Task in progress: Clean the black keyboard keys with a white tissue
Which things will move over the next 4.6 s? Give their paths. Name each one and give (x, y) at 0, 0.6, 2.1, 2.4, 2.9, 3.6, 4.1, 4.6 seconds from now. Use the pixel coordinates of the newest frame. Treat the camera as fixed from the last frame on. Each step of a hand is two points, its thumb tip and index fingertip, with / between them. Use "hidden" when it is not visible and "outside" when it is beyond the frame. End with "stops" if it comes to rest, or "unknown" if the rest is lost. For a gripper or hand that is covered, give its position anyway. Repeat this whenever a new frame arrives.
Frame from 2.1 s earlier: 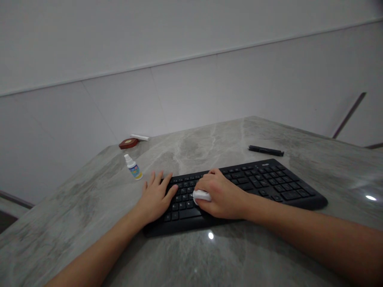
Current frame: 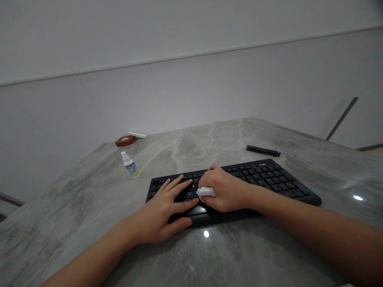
crumpled white tissue: (205, 192) (205, 191) (204, 194) (203, 194) (204, 194) (205, 195) (203, 196) (212, 187)
left hand: (187, 219)/(200, 202) (189, 221)/(204, 219) (187, 217)/(201, 202) (182, 201)/(192, 201) (183, 204)/(192, 193) (183, 204)/(194, 194) (184, 204)/(195, 194) (189, 221)/(204, 199)
right hand: (206, 197)/(210, 201) (206, 197)/(210, 201) (204, 200)/(207, 203) (203, 200)/(206, 203) (203, 201)/(205, 204) (205, 200)/(208, 203) (205, 201)/(207, 204) (214, 193)/(216, 196)

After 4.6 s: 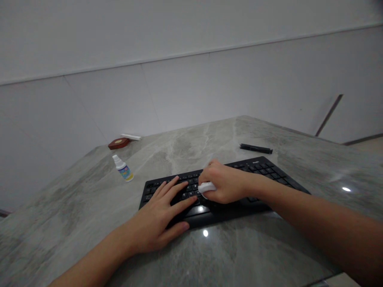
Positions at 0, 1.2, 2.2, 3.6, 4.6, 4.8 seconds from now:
left hand: (184, 223)/(198, 200) (187, 233)/(205, 217) (185, 216)/(195, 197) (188, 226)/(202, 197) (199, 229)/(206, 196) (202, 230)/(208, 195)
right hand: (208, 193)/(210, 196) (207, 196)/(210, 198) (205, 199)/(208, 201) (206, 186)/(207, 188) (210, 185)/(210, 184) (211, 189)/(212, 190)

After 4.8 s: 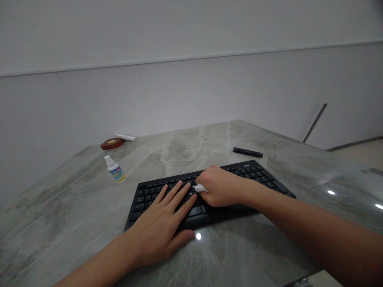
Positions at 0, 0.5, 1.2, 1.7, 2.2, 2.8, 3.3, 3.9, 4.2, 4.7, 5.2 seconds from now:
crumpled white tissue: (200, 188) (205, 189) (205, 196) (204, 193) (205, 195) (199, 195) (198, 200) (206, 193) (204, 190) (206, 180) (206, 181)
right hand: (204, 192)/(204, 192) (204, 194)/(206, 197) (204, 202)/(207, 205) (202, 200)/(205, 203) (204, 202)/(207, 205) (198, 199)/(193, 197) (200, 200)/(194, 207) (209, 194)/(208, 199) (207, 191)/(203, 195) (205, 182)/(204, 185) (205, 184)/(203, 185)

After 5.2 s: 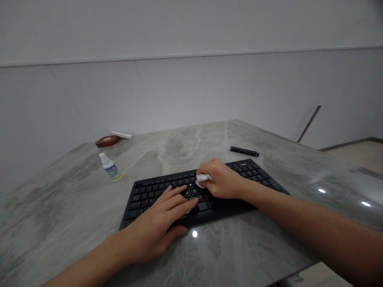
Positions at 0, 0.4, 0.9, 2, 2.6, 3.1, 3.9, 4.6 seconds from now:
crumpled white tissue: (203, 179) (202, 180) (203, 185) (206, 189) (205, 192) (203, 187) (208, 178) (207, 176)
left hand: (180, 225)/(200, 201) (196, 231)/(201, 196) (196, 225)/(188, 184) (196, 226)/(198, 191) (195, 226)/(199, 192) unknown
right hand: (202, 182)/(200, 184) (201, 182)/(199, 184) (203, 192)/(204, 195) (207, 195)/(209, 198) (206, 196)/(209, 201) (200, 191)/(200, 194) (208, 183)/(206, 185) (206, 180)/(204, 181)

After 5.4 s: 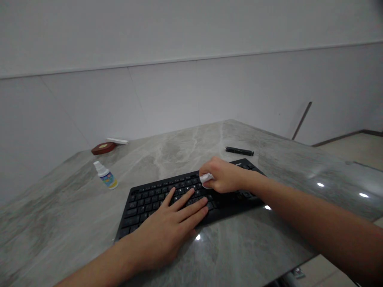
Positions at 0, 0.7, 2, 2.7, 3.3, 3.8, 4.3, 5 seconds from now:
crumpled white tissue: (206, 179) (208, 189) (203, 190) (201, 191) (203, 180) (203, 180) (206, 185) (218, 179)
left hand: (192, 228)/(211, 210) (193, 228)/(192, 191) (194, 227)/(192, 191) (194, 227)/(193, 191) (192, 227)/(206, 199) (180, 229)/(211, 208) (187, 228)/(208, 217) (212, 221)/(210, 192)
right hand: (208, 184)/(208, 186) (210, 196)/(212, 198) (206, 194)/(206, 197) (204, 195)/(204, 198) (204, 184)/(201, 186) (204, 184)/(202, 186) (208, 189)/(208, 192) (217, 183)/(217, 184)

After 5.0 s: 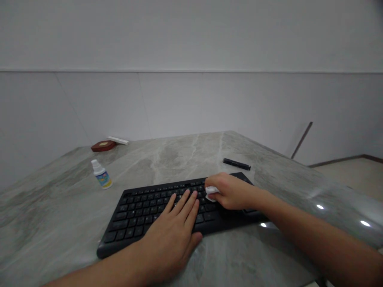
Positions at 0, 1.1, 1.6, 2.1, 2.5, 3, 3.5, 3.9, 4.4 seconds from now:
crumpled white tissue: (211, 191) (210, 191) (210, 191) (209, 190) (211, 197) (216, 198) (218, 197) (220, 196) (223, 185)
left hand: (201, 235)/(202, 204) (183, 248)/(215, 237) (193, 239)/(206, 206) unknown
right hand: (210, 195)/(210, 197) (209, 197)/(208, 196) (211, 195)/(210, 196) (207, 194)/(208, 195) (212, 204)/(213, 206) (215, 206)/(218, 210) (216, 205)/(219, 208) (219, 204)/(220, 206) (221, 195)/(223, 196)

